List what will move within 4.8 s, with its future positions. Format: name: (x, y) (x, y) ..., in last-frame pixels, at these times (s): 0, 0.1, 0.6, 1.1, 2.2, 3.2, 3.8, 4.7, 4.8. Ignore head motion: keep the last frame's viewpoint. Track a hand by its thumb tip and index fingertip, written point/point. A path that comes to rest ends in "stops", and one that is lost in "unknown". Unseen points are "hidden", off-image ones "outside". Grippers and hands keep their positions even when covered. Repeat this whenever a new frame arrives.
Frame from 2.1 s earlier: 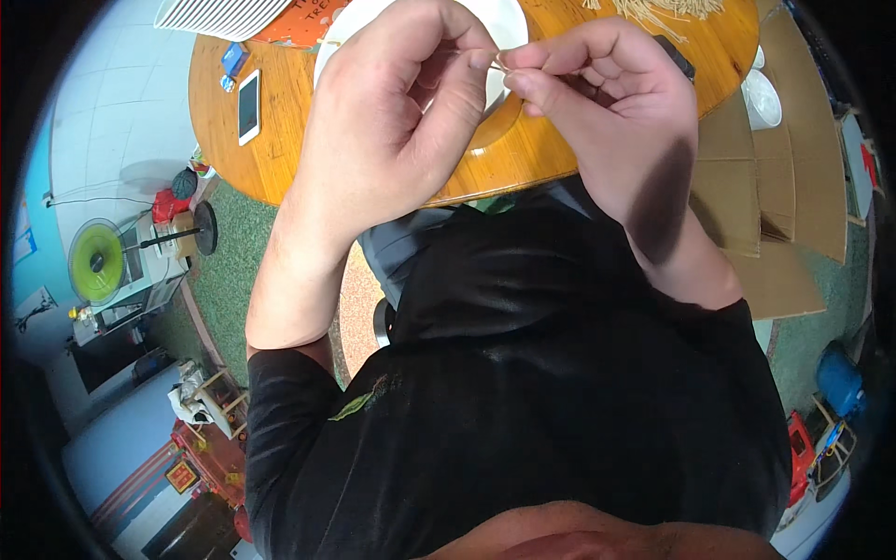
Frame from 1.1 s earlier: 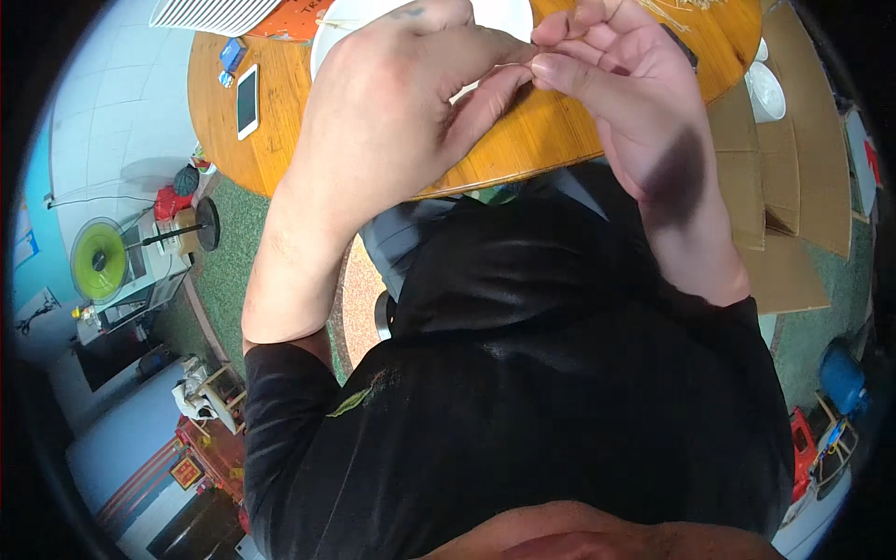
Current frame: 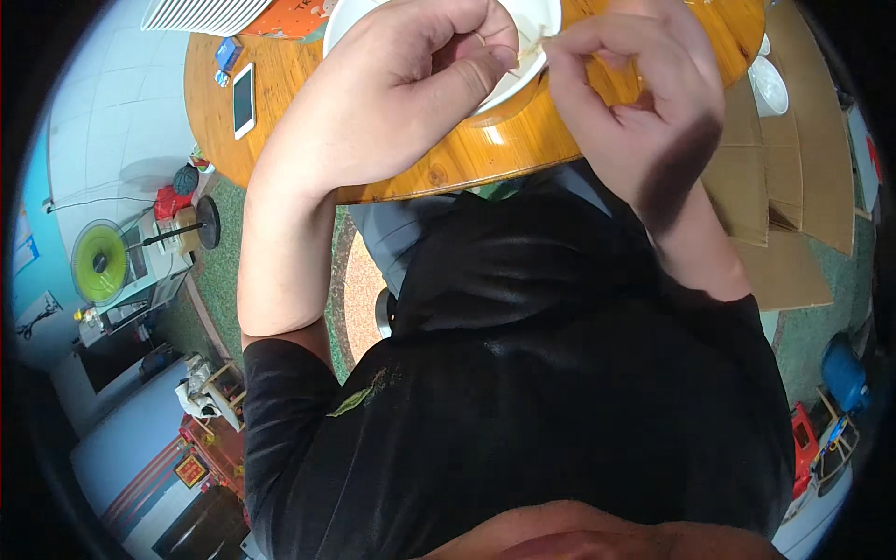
orange Halloween paper bucket with white inside: (445, 34) (448, 38) (433, 21) (411, 28) (439, 29) (419, 72) (460, 58) (482, 67) (484, 67)
piece of tan twine: (529, 49) (533, 48) (529, 42) (480, 34) (480, 41) (530, 15) (618, 13) (625, 37) (628, 39)
left hand: (508, 81)/(508, 89) (517, 81)/(515, 85) (548, 47)/(525, 39) outside/(410, 17) (485, 11)/(421, 28) outside (569, 81)/(599, 43) (587, 52)/(611, 40) (592, 50)/(614, 41)
right hand: (580, 58)/(584, 49) (574, 78)/(570, 74) (559, 53)/(536, 40) (527, 74)/(523, 59) (555, 78)/(557, 64) (561, 65)/(557, 77) (640, 68)/(628, 58) (634, 77)/(640, 61) (638, 76)/(643, 63)

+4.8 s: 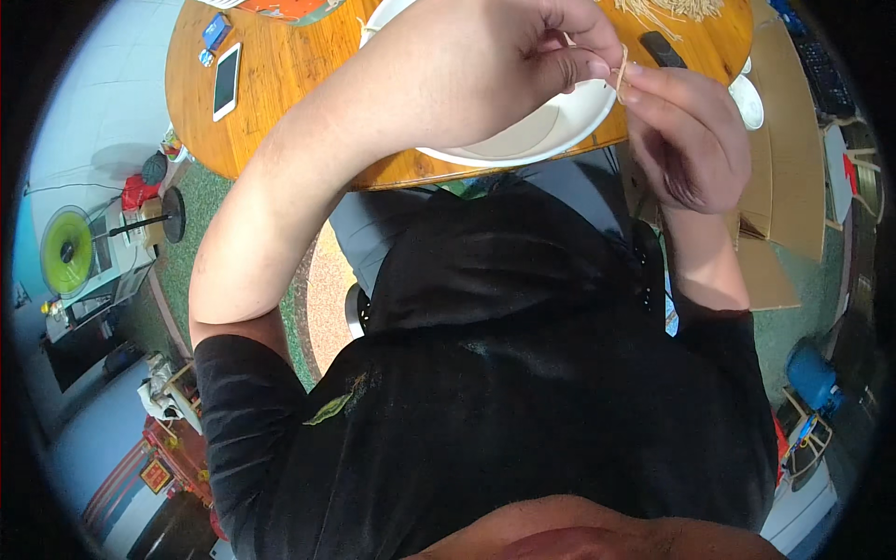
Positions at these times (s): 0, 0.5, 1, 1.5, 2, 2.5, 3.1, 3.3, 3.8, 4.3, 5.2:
orange Halloween paper bucket with white inside: (490, 77) (507, 78) (508, 77) (509, 75) (466, 93) (407, 127) (436, 149) (463, 176) hidden hidden hidden
piece of tan twine: (622, 64) (625, 49) (633, 46) (646, 43) (614, 34) (530, 125) (356, 164) (457, 335) outside hidden hidden
left hand: (590, 72)/(610, 66) (580, 68)/(605, 62) (610, 65)/(603, 59) (604, 65)/(606, 62) (529, 125)/(558, 80) (480, 244)/(480, 100) (269, 264)/(290, 287) (350, 328)/(390, 365) (414, 65)/outside (311, 8)/outside outside
right hand: (624, 96)/(632, 86) (644, 69)/(651, 58) (655, 63)/(664, 46) (675, 66)/(671, 41) (640, 64)/(629, 43) (581, 108)/(594, 88) (624, 112)/(528, 91) (675, 124)/(534, 84) unknown

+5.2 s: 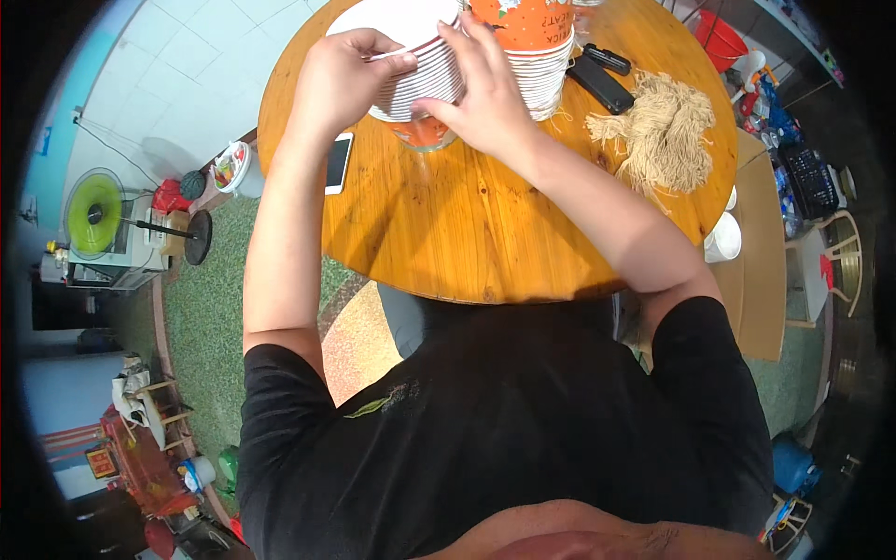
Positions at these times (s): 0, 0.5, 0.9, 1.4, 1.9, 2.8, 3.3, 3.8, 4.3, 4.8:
orange Halloween paper bucket with white inside: (398, 25) (381, 28) (313, 59) (467, 185) (471, 180) (471, 182) (491, 197) (491, 197) (484, 180) (475, 192)
piece of tan twine: hidden hidden hidden hidden hidden (603, 181) (560, 242) (547, 256) (566, 194) (523, 201)
left hand: (409, 56)/(399, 57) (344, 1)/(342, 9) (288, 151)/(273, 126) (468, 250)/(466, 244) (473, 251)/(469, 224) (445, 247)/(466, 233) (530, 270)/(532, 231) (532, 259)/(534, 254) (518, 209)/(514, 182) (498, 225)/(506, 186)
right hand: (419, 101)/(446, 20) (409, 119)/(427, 40) (484, 157)/(494, 118) (632, 164)/(633, 152) (621, 185)/(623, 181) (611, 179)/(615, 175) (557, 249)/(550, 246) (549, 264)/(553, 255) (567, 198)/(567, 195) (523, 206)/(519, 204)

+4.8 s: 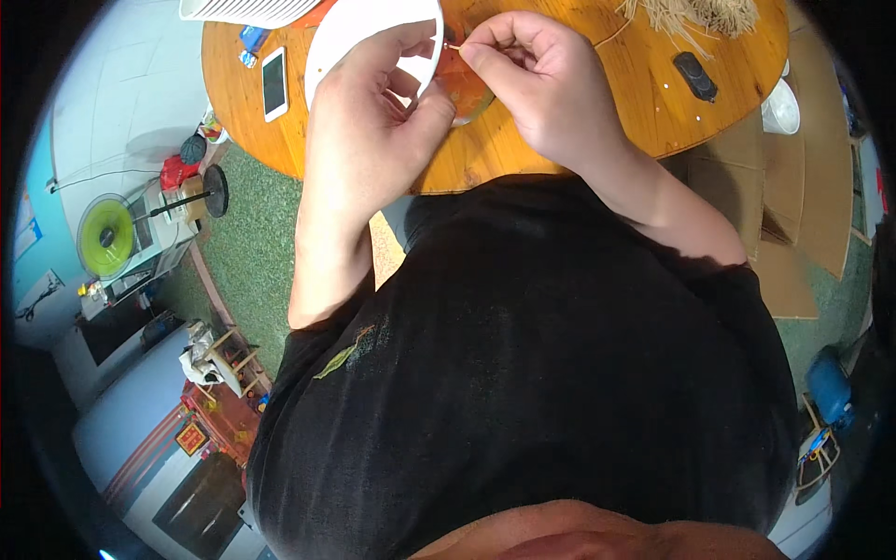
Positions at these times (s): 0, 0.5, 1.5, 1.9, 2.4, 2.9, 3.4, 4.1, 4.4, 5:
orange Halloween paper bucket with white inside: (389, 59) (391, 69) (383, 76) (395, 87) (402, 94) (402, 100) (398, 96) (396, 94) (398, 96) (401, 88)
piece of tan twine: (469, 49) (474, 54) (500, 90) (501, 121) (516, 72) (485, 65) (474, 67) (468, 68) (470, 70) (488, 93)
left hand: (436, 91)/(434, 36) (455, 78)/(450, 48) (437, 77)/(442, 68) (447, 87)/(445, 81) (466, 105)/(467, 89) (473, 104)/(473, 69) (462, 96)/(466, 93) (460, 88)/(461, 92) (459, 89)/(467, 88) (478, 114)/(476, 101)
right hand: (469, 56)/(466, 55) (479, 57)/(475, 54) (483, 99)/(481, 96) (493, 125)/(498, 124) (500, 85)/(498, 88) (481, 81)/(476, 74) (488, 46)/(509, 17) (480, 102)/(482, 92) (478, 101)/(487, 94) (505, 90)/(488, 91)

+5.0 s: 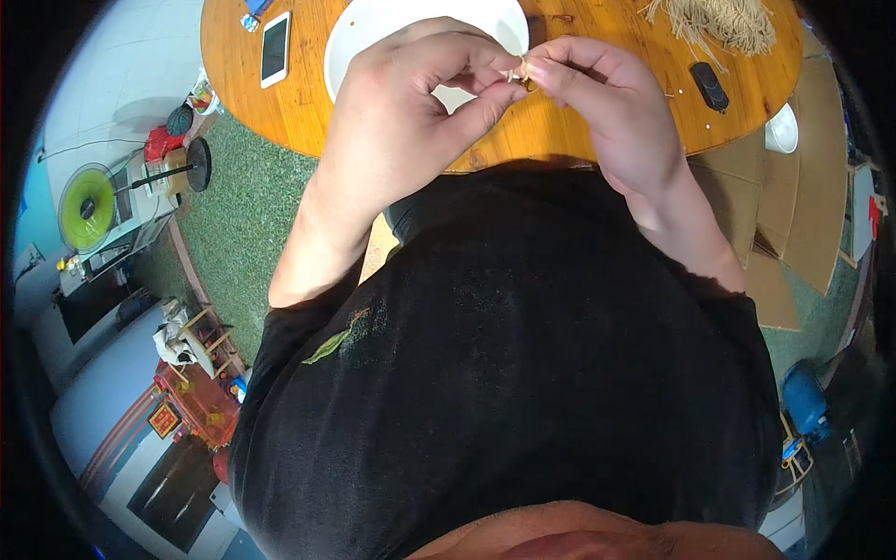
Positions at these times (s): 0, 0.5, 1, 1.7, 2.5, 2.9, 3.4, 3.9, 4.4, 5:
orange Halloween paper bucket with white inside: (427, 49) (428, 47) (428, 47) (403, 58) (420, 54) (439, 66) (437, 65) (438, 72) (433, 76) (429, 94)
piece of tan twine: (519, 69) (515, 73) (512, 78) (507, 62) (515, 57) (511, 64) (516, 59) (519, 53) (513, 55) (551, 46)
left hand: (507, 89)/(506, 74) (497, 80)/(496, 72) (482, 83)/(476, 79) (472, 113)/(469, 105) (496, 100)/(485, 75) (521, 89)/(507, 78) (503, 75)/(504, 75) (485, 66)/(482, 65) (490, 80)/(498, 69) (539, 62)/(548, 54)
right hand: (538, 67)/(518, 67) (531, 80)/(523, 64) (524, 59)/(538, 52) (546, 82)/(556, 68) (523, 66)/(536, 46) (538, 77)/(535, 57) (542, 94)/(533, 90) (531, 122)/(524, 118) (528, 77)/(518, 72) (527, 83)/(510, 85)

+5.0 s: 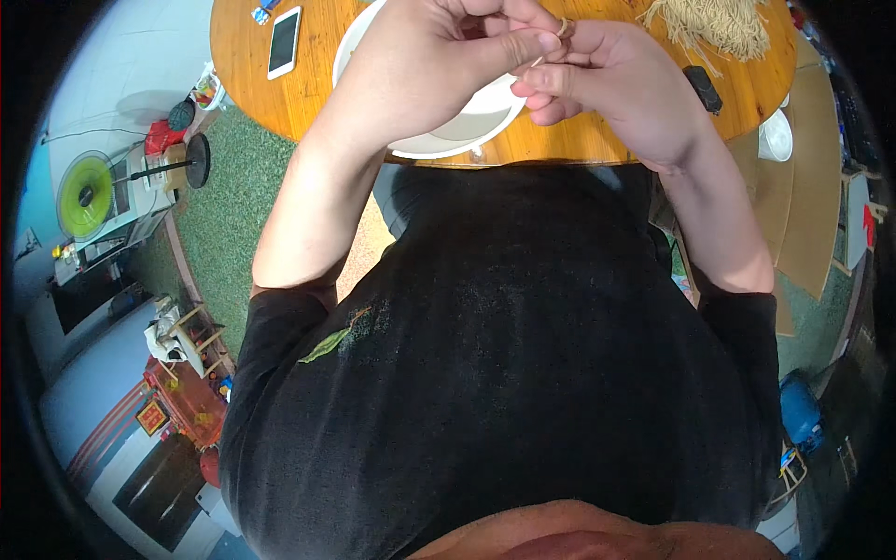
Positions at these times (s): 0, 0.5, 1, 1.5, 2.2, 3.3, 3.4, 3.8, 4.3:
orange Halloween paper bucket with white inside: (437, 73) (435, 77) (432, 79) (434, 83) (433, 87) stops
piece of tan twine: (557, 34) (579, 59) (565, 70) (563, 76) (549, 70) (531, 69) (533, 69) (534, 71) (546, 73)
left hand: (545, 46)/(554, 40) (529, 91)/(556, 49) (528, 81)/(541, 55) (546, 92)/(561, 67) (537, 95)/(541, 57) (508, 108)/(491, 73) (510, 105)/(487, 72) (531, 80)/(495, 44) (533, 61)/(515, 28)
right hand: (532, 69)/(515, 73) (570, 79)/(546, 81) (565, 89)/(550, 71) (572, 86)/(554, 74) (552, 93)/(543, 82) (556, 71)/(536, 62) (557, 70)/(537, 63) (559, 69)/(534, 70) (556, 73)/(533, 78)

